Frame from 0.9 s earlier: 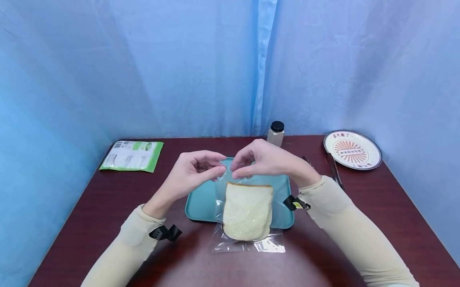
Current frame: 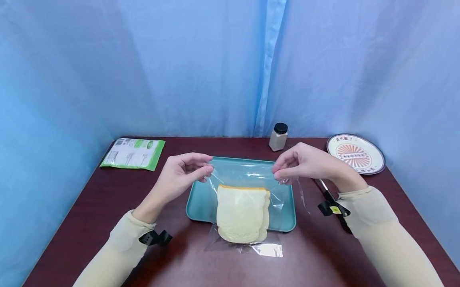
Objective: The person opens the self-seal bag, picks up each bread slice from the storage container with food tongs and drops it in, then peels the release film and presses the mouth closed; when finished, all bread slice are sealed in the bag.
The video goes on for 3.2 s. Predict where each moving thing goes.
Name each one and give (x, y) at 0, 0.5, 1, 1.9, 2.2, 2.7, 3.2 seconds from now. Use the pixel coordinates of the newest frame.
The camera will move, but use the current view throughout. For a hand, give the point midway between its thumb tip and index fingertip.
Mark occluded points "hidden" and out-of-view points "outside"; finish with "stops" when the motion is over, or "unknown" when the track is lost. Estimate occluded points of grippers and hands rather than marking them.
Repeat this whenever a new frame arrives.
clear self-seal bag with bread slices: (244, 209) (244, 211) (235, 207) (137, 209) (141, 210) (151, 211) (152, 210)
left hand: (216, 166) (216, 166) (202, 176) (104, 177) (114, 174) (138, 176) (139, 174)
right hand: (279, 177) (286, 175) (275, 172) (177, 178) (176, 169) (187, 170) (191, 168)

